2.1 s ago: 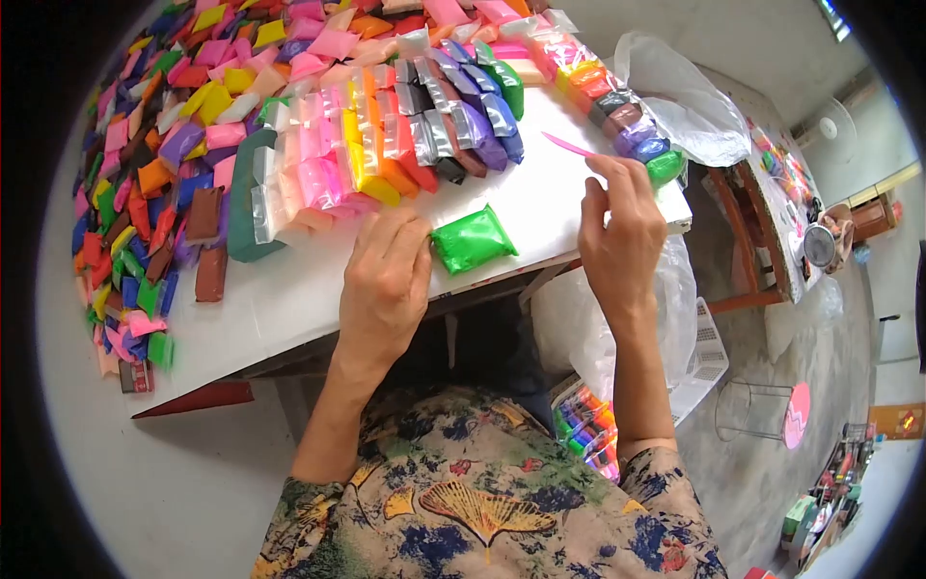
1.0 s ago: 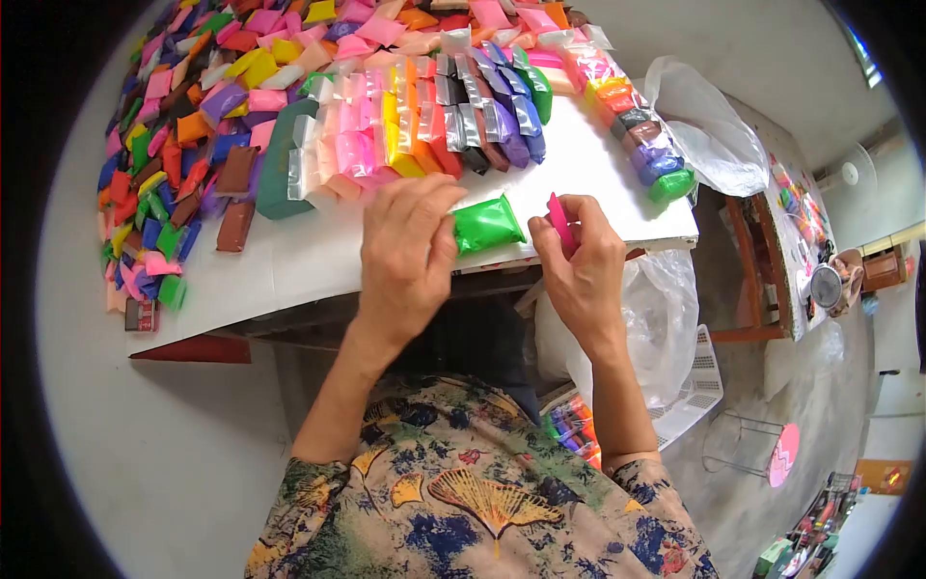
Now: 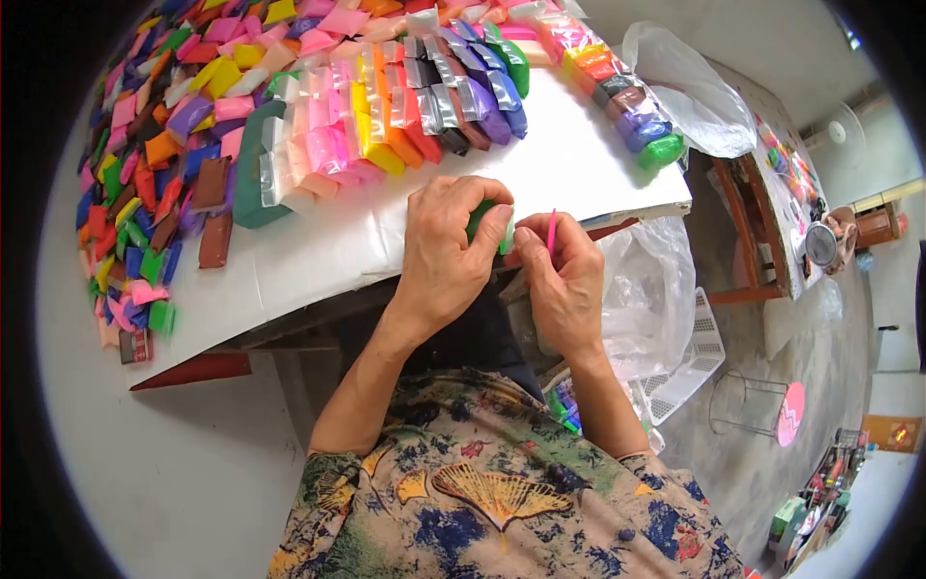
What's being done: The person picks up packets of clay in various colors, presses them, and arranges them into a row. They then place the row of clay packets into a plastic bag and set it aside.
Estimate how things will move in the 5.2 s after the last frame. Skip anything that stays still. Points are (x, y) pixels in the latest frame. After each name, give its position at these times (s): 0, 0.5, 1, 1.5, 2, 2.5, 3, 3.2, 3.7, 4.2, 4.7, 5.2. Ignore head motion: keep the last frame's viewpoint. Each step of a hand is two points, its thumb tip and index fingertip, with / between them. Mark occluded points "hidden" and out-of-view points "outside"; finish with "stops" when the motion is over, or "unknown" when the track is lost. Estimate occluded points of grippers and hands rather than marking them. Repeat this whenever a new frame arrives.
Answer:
pink plastic clay knife: (551, 234) (555, 229) (548, 228) (541, 250) (551, 253) (549, 245) (524, 239) (524, 242) (530, 241) (539, 245) stops
left hand: (507, 211)/(503, 201) (511, 215)/(499, 200) (509, 214)/(501, 199) (504, 211)/(500, 202) (489, 260)/(513, 220) stops
right hand: (520, 230)/(520, 237) (523, 226)/(520, 233) (516, 224)/(518, 233) (520, 248)/(523, 234) (526, 255)/(517, 238) (553, 242)/(552, 246) (537, 237)/(546, 237) (537, 245)/(544, 242) (534, 243)/(540, 240) (535, 244)/(542, 241) (537, 240)/(547, 238) (533, 247)/(542, 245)

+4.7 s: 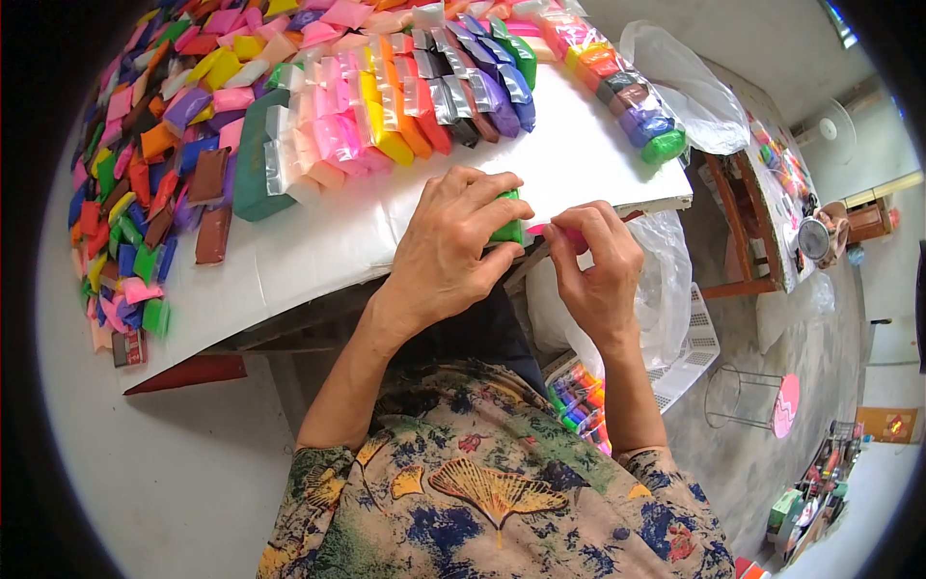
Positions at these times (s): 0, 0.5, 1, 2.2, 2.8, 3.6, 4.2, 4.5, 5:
green clay packet: (508, 224) (508, 226) (509, 227) (466, 221) (475, 205) (462, 189) (461, 191) (499, 202) (559, 84)
pink plastic clay knife: (554, 233) (553, 239) (559, 232) (587, 164) stops
left hand: (509, 248)/(522, 212) (509, 249)/(524, 213) (510, 250)/(527, 212) (462, 270)/(459, 193) (447, 245)/(443, 204) (440, 235)/(435, 226) (439, 235)/(437, 231) (461, 244)/(461, 241) (468, 200)/(464, 178)
right hand: (549, 231)/(560, 228) (546, 238)/(554, 236) (552, 230)/(561, 226) (470, 264)/(478, 198) (482, 257)/(505, 226) (492, 227)/(501, 216) (492, 231)/(499, 225) (521, 209)/(530, 196) (560, 106)/(576, 87)

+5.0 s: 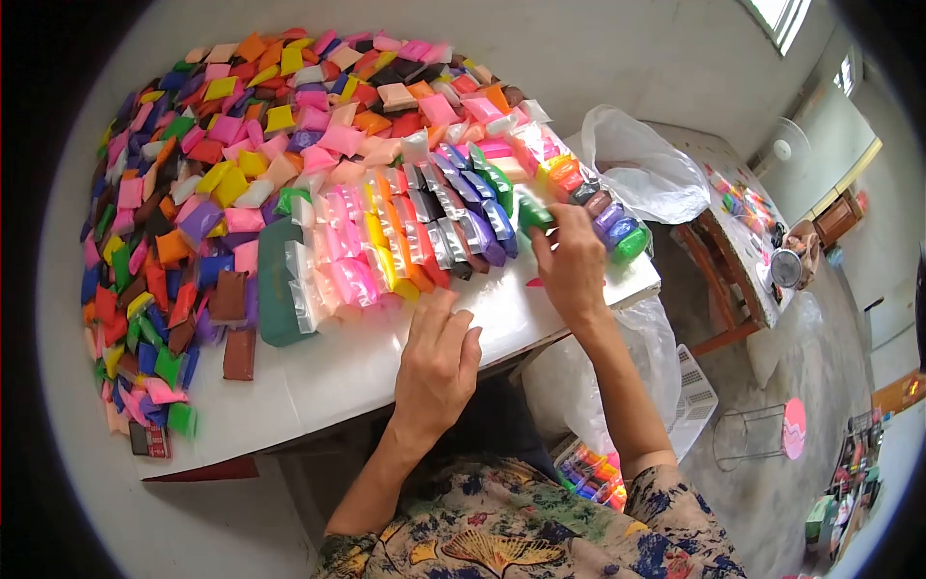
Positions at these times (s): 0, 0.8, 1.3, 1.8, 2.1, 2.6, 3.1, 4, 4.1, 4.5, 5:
pink plastic clay knife: (535, 282) (560, 284) (563, 249) stops
left hand: (470, 331)/(466, 313) (466, 355)/(474, 328) unknown
right hand: (537, 233)/(548, 214) (572, 290)/(576, 286) (558, 242)/(577, 199) unknown

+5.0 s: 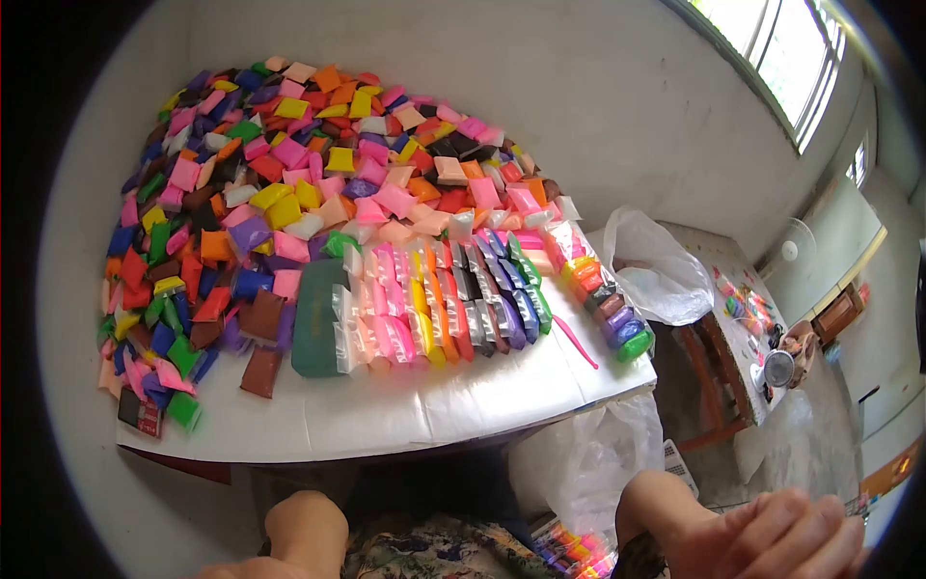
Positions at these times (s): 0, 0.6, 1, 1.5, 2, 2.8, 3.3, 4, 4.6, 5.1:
clear plastic packaging bag: hidden hidden hidden hidden hidden hidden hidden (656, 466) (683, 474) (660, 472)

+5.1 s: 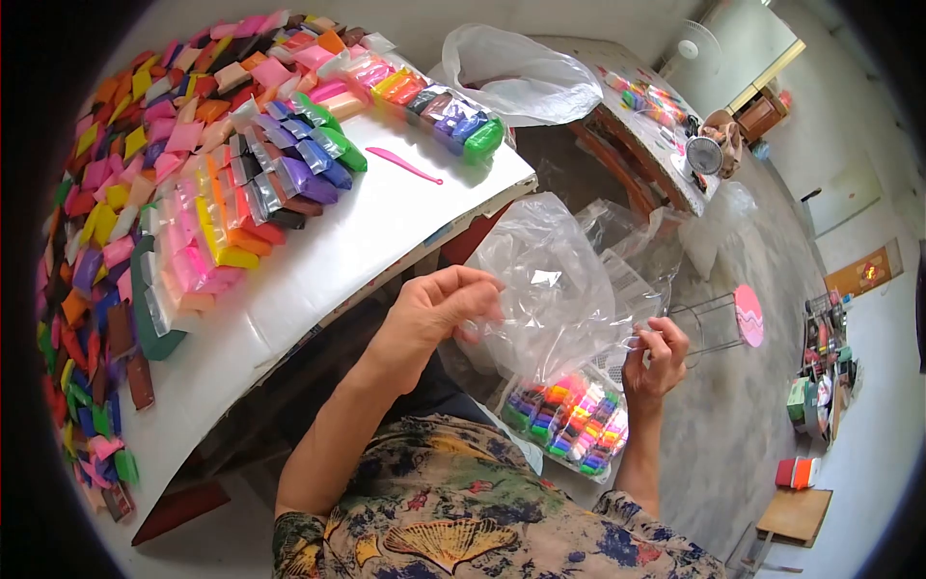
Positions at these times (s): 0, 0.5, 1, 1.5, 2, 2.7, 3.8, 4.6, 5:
clear plastic packaging bag: (576, 289) (552, 285) (531, 297) (509, 297) (523, 308) (534, 306) (512, 313) (498, 339) (489, 339)
left hand: (485, 284)/(497, 288) (441, 270)/(453, 283) (428, 283)/(443, 278) (395, 292)/(408, 285) (439, 329)/(433, 302) (452, 282)/(446, 293) (420, 289)/(413, 319) (450, 313)/(430, 327) (439, 320)/(422, 333)
right hand: (635, 328)/(644, 331) (618, 325)/(636, 322) (541, 344)/(562, 310) (542, 345)/(545, 326) (557, 345)/(557, 341) (550, 363)/(549, 364) (560, 366)/(552, 365) (522, 376)/(531, 332) (531, 304)/(532, 300)

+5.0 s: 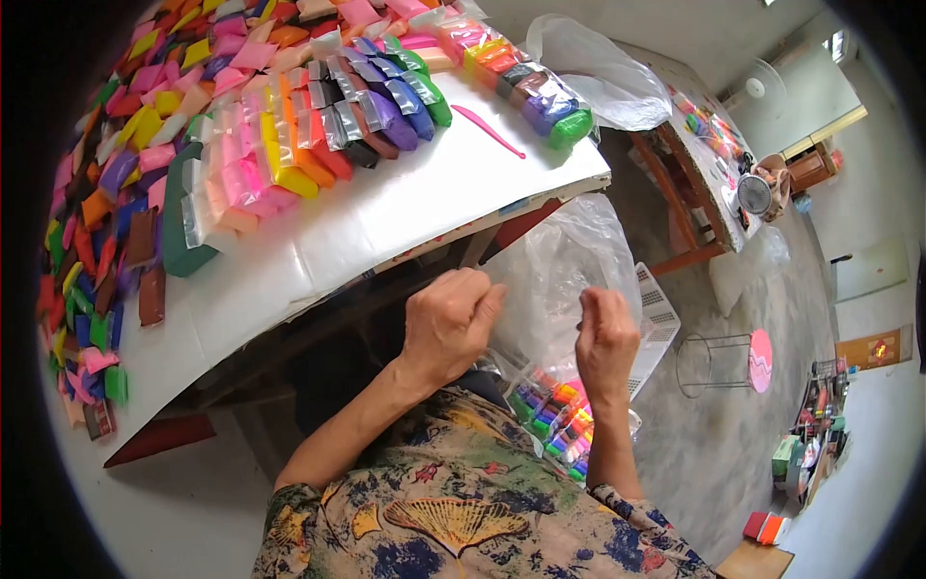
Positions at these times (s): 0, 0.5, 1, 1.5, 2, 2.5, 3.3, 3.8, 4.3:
clear plastic packaging bag: (543, 321) (598, 303) (327, 250) (338, 300) (334, 289) (361, 274) (343, 284) (333, 280) (327, 275)
left hand: (501, 291)/(480, 301) (513, 366)/(496, 265) (466, 313)/(461, 280) (503, 367)/(501, 343) (431, 346)/(411, 340) (370, 302)/(336, 265) (289, 301)/(238, 263) (281, 285)/(222, 253) (275, 287)/(229, 258)
right hand: (587, 296)/(588, 293) (607, 292)/(602, 267) (406, 465)/(372, 426) (404, 312)/(381, 268) (414, 278)/(410, 251) (412, 266)/(419, 205) (378, 261)/(421, 195) (377, 241)/(411, 178) (379, 244)/(403, 184)

